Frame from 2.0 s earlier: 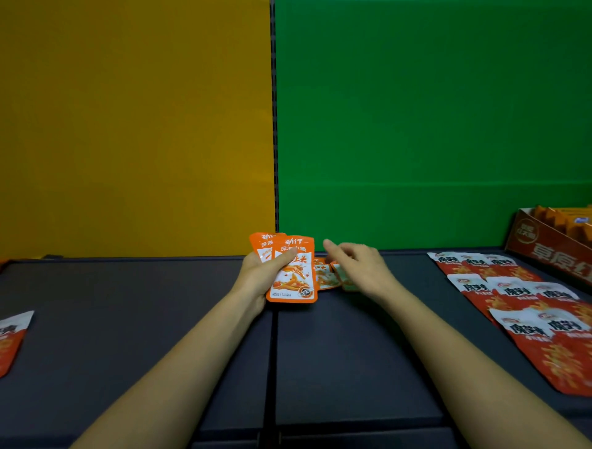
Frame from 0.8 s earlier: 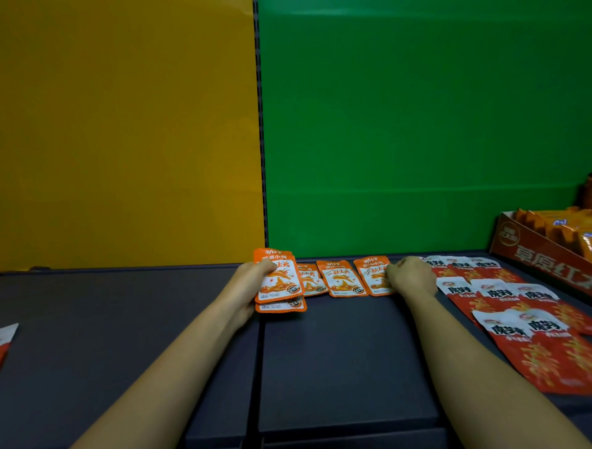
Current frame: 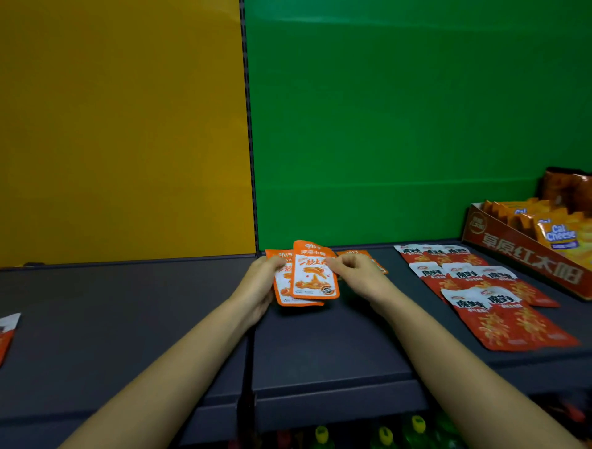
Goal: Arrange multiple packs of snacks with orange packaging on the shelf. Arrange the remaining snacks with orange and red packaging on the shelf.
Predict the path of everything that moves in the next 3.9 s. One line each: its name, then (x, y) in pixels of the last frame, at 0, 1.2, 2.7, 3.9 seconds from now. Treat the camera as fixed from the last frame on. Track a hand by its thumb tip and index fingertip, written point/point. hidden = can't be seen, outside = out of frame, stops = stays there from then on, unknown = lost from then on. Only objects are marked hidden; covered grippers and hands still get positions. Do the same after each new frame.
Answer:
orange snack pack: (314, 271) (346, 299) hidden hidden
orange snack pack: (287, 281) (300, 303) hidden hidden
red and white snack pack: (6, 335) (6, 335) outside outside
left hand: (288, 260)/(292, 262) (297, 287)/(289, 284) outside outside
right hand: (321, 258)/(325, 277) (354, 279)/(368, 299) outside outside

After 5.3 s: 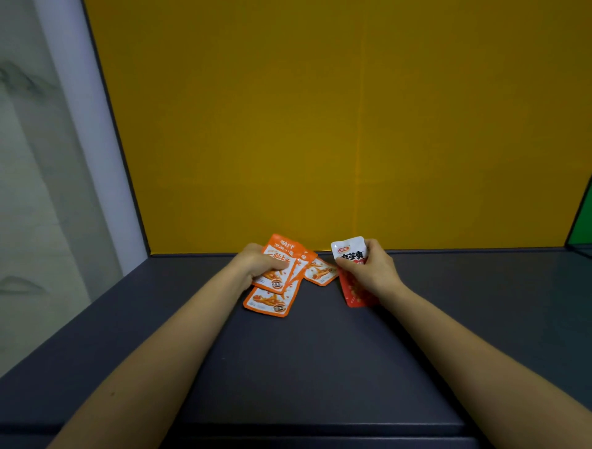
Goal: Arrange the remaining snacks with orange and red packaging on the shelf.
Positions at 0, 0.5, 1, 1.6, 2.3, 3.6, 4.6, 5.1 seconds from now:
red and white snack pack: (354, 272) (358, 270) (359, 269) (358, 270) (342, 281) outside outside outside
orange snack pack: (278, 263) (274, 243) (272, 294) (272, 269) (297, 262) outside outside outside
orange snack pack: (299, 264) (300, 245) (306, 286) (299, 269) hidden outside outside outside
orange snack pack: (320, 271) (320, 271) (320, 271) (320, 271) (318, 280) outside outside outside
left hand: (289, 266)/(283, 263) (286, 244)/(282, 239) (293, 289)/(276, 279) (284, 271)/(281, 270) (307, 268)/(299, 262) outside outside outside
right hand: (337, 256)/(355, 243) (341, 253)/(359, 241) (341, 252)/(357, 240) (339, 257)/(352, 246) (323, 266)/(335, 256) outside outside outside

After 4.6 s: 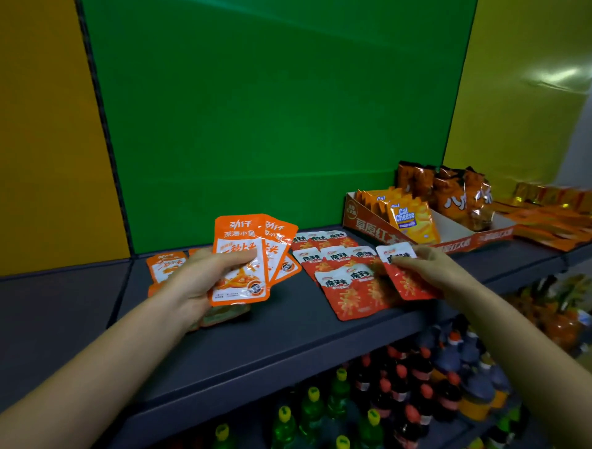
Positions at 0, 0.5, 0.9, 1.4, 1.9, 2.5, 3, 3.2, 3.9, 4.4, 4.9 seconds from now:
orange snack pack: (240, 260) (261, 286) (240, 286) (197, 277) (143, 282) (135, 290) (165, 306) (118, 313) (74, 341) (159, 324) (220, 308)
orange snack pack: hidden hidden hidden hidden hidden hidden hidden hidden (117, 294) (211, 290) (282, 287)
orange snack pack: (276, 247) (299, 265) (281, 263) (234, 251) (177, 262) (176, 268) (212, 282) (213, 284) (171, 349) (181, 377) (181, 377)
orange snack pack: (288, 268) (318, 281) (303, 278) (255, 266) (272, 246) (266, 285) (276, 287) stops
left hand: (260, 256)/(261, 256) (284, 275)/(276, 274) (263, 274)/(258, 272) (218, 265)/(221, 270) (165, 268)/(166, 275) (158, 275)/(158, 279) (188, 290)/(187, 287) (142, 294)/(141, 291) (105, 315)/(104, 319) (187, 307)/(182, 298) (218, 296)/(224, 290)
right hand: (388, 256)/(391, 254) (386, 264)/(398, 262) (376, 241)/(383, 240) (236, 255)/(231, 261) (278, 255)/(269, 245) (273, 281)/(284, 262) (205, 273)/(231, 292) (220, 263)/(236, 286) (174, 318)/(210, 322) (186, 288)/(211, 323) (282, 259)/(298, 285)

